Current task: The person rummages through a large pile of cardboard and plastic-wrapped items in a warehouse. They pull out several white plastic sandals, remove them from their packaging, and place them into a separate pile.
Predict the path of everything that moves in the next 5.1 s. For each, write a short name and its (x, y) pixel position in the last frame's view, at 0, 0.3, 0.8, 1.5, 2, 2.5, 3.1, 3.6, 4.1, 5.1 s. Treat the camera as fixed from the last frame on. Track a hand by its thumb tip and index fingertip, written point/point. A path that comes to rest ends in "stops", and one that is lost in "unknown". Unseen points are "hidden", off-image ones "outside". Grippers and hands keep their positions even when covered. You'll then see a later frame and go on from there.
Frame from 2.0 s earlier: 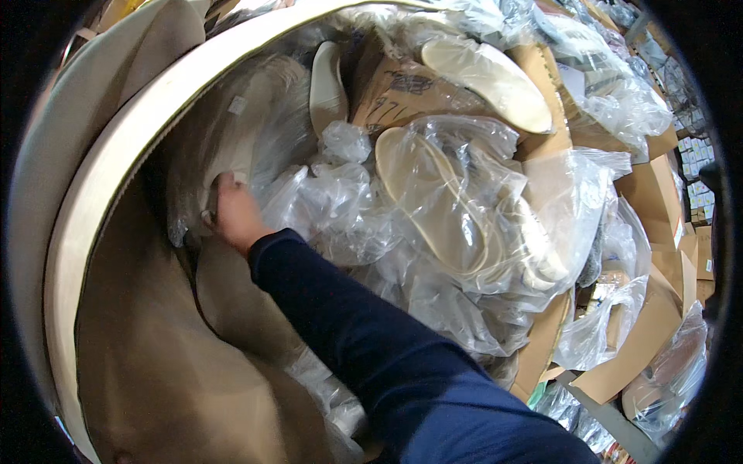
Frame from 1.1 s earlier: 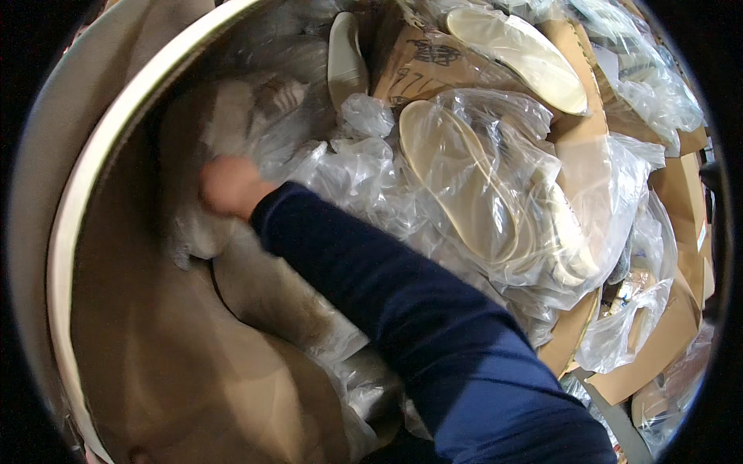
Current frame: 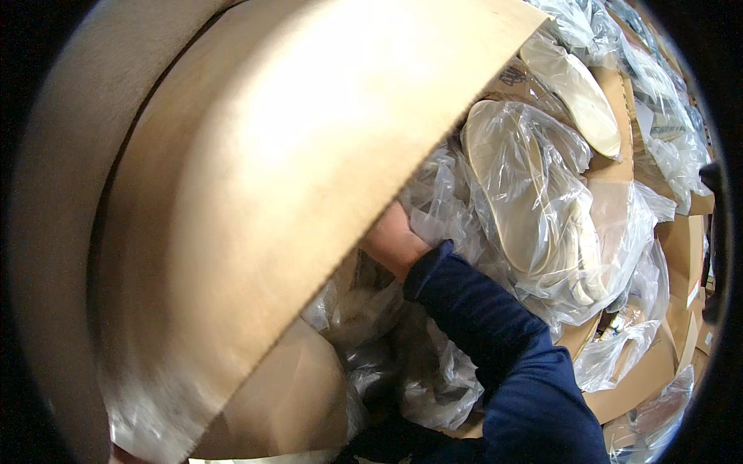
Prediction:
large cardboard box flap: (284, 174) (306, 187) (318, 187) (216, 211) (245, 224) (241, 189) (291, 187) (285, 247) (286, 137) (129, 97)
grey-brown fabric sheet: (64, 174) (80, 186) (116, 232) (68, 201) (87, 206) (64, 213) (98, 222) (82, 223) (134, 154) (89, 49)
clear bag of cream soles: (424, 209) (448, 219) (451, 237) (493, 248) (493, 248) (493, 248) (493, 248) (470, 261) (503, 229) (503, 229)
clear bag of beige shoe parts: (348, 296) (348, 296) (348, 296) (348, 296) (347, 272) (336, 269) (358, 286) (340, 264) stops
left hand: (148, 417)/(92, 386) (147, 413)/(85, 381) (144, 390)/(88, 350) (151, 407)/(118, 374) (140, 388)/(80, 337) (149, 415)/(124, 375) (149, 412)/(106, 375) (142, 385)/(112, 354) (153, 394)/(129, 359) (146, 432)/(119, 410)
right hand: (348, 211)/(348, 197) (374, 213)/(370, 200) (448, 351)/(444, 329) (378, 336)/(376, 308) (336, 232)/(339, 188) (382, 321)/(375, 297) (379, 304)/(378, 275) (477, 372)/(503, 304) (477, 250)/(506, 214) (260, 173)/(270, 158)

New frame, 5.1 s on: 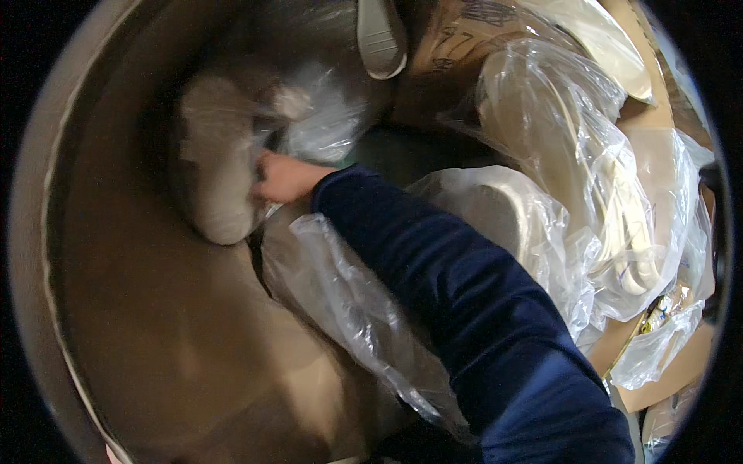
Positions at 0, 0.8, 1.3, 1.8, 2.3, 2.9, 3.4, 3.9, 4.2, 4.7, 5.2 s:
large cardboard box flap: (81, 197) (127, 131) (93, 117) (101, 122) (128, 92) (145, 65) (120, 89) (118, 183) (118, 218) (164, 200) (141, 197)
grey-brown fabric sheet: (29, 186) (61, 130) (65, 111) (72, 89) (81, 66) (90, 49) (49, 113) (41, 239) (36, 276) (56, 252) (43, 260)
clear bag of stacked beige insoles: (232, 151) (275, 130) (275, 130) (275, 130) (275, 130) (275, 130) (275, 130) (275, 130) (275, 130) (280, 151) (256, 157)
clear bag of cream soles: (505, 232) (505, 232) (505, 232) (505, 232) (505, 232) (505, 232) (505, 232) (485, 242) (484, 253) (488, 403) (488, 403)
left hand: outside/(152, 449) outside outside/(178, 463) (155, 442)/(176, 457) (170, 451)/(179, 452) (161, 461)/(150, 441) (160, 458)/(139, 429) (167, 448)/(125, 417) (173, 455)/(123, 416) (173, 446)/(117, 409) (145, 432)/(103, 408)
right hand: (254, 191)/(264, 171) (352, 102)/(351, 111) (317, 115)/(328, 95) (313, 122)/(322, 101) (315, 126)/(325, 103) (258, 125)/(269, 104) (95, 294)/(85, 245) (382, 334)/(367, 303) (421, 336)/(411, 313) (241, 200)/(239, 182) (309, 98)/(284, 86)

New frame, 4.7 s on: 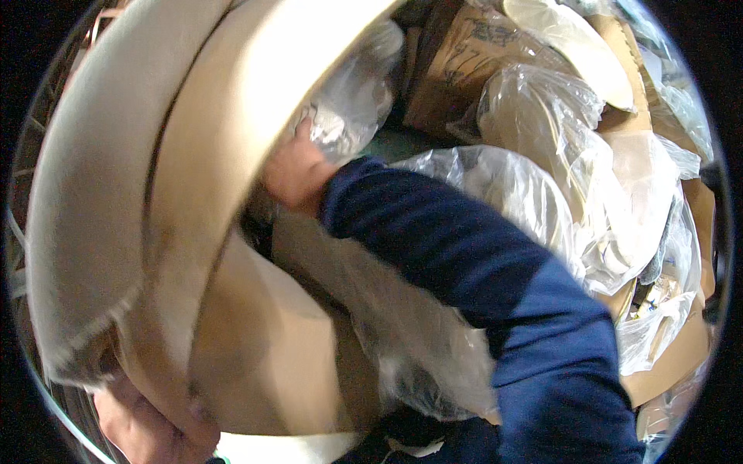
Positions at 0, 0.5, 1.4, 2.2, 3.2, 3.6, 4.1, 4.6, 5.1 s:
large cardboard box flap: (221, 151) (187, 153) (296, 127) outside outside outside outside (433, 47) (181, 193)
grey-brown fabric sheet: (99, 174) (72, 189) (165, 145) (183, 87) (183, 87) (183, 87) (183, 87) (235, 109) (119, 220)
clear bag of stacked beige insoles: (319, 133) (288, 143) (498, 254) (551, 404) outside outside (563, 433) (546, 330) (655, 307)
left hand: (175, 393)/(120, 347) (141, 385)/(99, 353) (228, 360)/(200, 368) (450, 443)/(487, 422) (449, 451)/(481, 439) (450, 451)/(476, 433) outside (378, 377)/(378, 353) (215, 363)/(204, 361)
right hand: (267, 181)/(264, 167) (337, 100)/(315, 86) (551, 342)/(549, 331) (652, 331)/(670, 271) (608, 392)/(662, 324) (628, 376)/(657, 336) (643, 344)/(661, 302) (674, 336)/(660, 307) unknown

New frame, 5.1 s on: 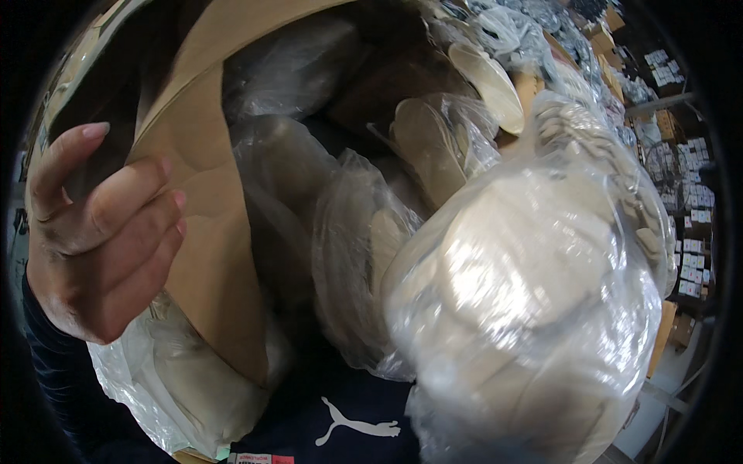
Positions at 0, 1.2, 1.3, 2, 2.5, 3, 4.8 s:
large cardboard box flap: (192, 70) (218, 26) (227, 18) (383, 144) stops
grey-brown fabric sheet: (99, 81) outside outside (280, 63) stops
clear bag of stacked beige insoles: (534, 278) (338, 81) (338, 81) (338, 81) (338, 81) (338, 81) hidden
left hand: (155, 246)/(153, 229) (147, 250)/(144, 233) (147, 252)/(146, 234) (197, 286)/(180, 243) (239, 271)/(227, 238) (232, 260)/(225, 233) (269, 391)/(262, 387)
right hand: (599, 293)/(586, 268) (490, 280)/(509, 261) (475, 288)/(490, 272) (478, 283)/(493, 282) (484, 278)/(500, 277) (475, 276)/(491, 276) (396, 388)/(399, 381)

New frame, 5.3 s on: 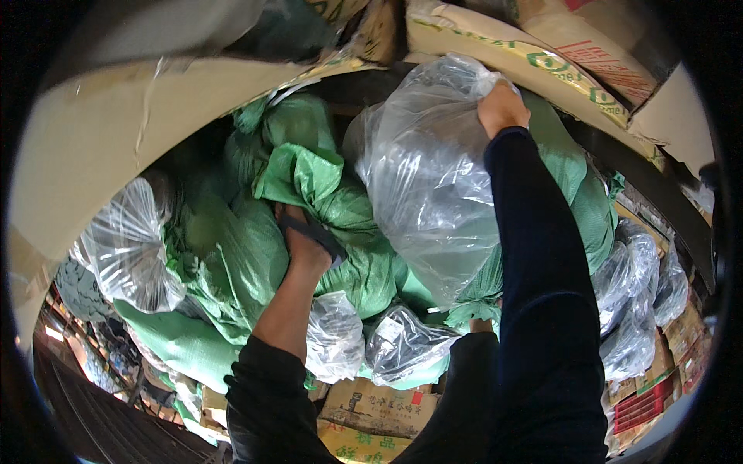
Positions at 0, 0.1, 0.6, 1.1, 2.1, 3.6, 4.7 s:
clear bag of dark shoe parts: (432, 174) (435, 181) (422, 374) (425, 378) hidden hidden hidden
right hand: (475, 98)/(502, 85) (484, 103)/(500, 92) outside/(355, 457) (462, 414)/(467, 400) unknown

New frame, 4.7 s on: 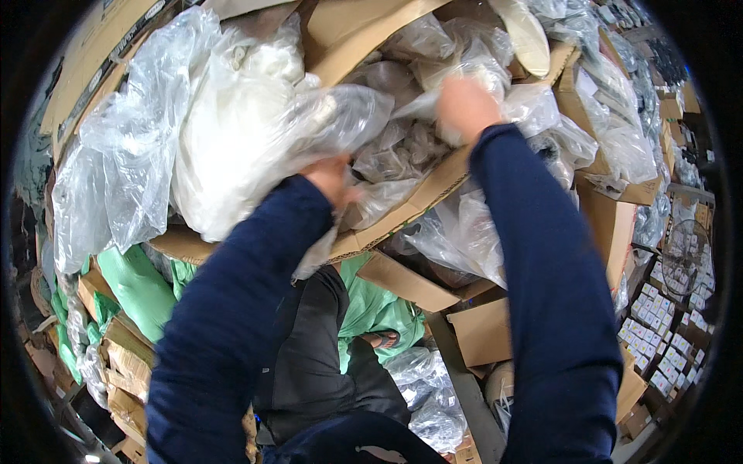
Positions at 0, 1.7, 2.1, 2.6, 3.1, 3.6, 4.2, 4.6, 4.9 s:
clear bag of cream soles: (337, 151) (328, 144) (341, 160) (341, 160) (341, 160) (341, 160) (341, 160) (341, 160) (357, 151)
clear bag of white soles: hidden (405, 112) (632, 219) (533, 462) (493, 429) (502, 403) (412, 365) (167, 251) (235, 114)
left hand: (353, 192)/(345, 159) (260, 112)/(286, 42) (286, 221)/(281, 120) outside/(437, 390) outside/(426, 401) (392, 432)/(405, 387) (414, 400)/(409, 359) (260, 309)/(243, 278) (255, 160)/(255, 150)
right hand: (451, 99)/(454, 101) (423, 125)/(425, 94) unknown

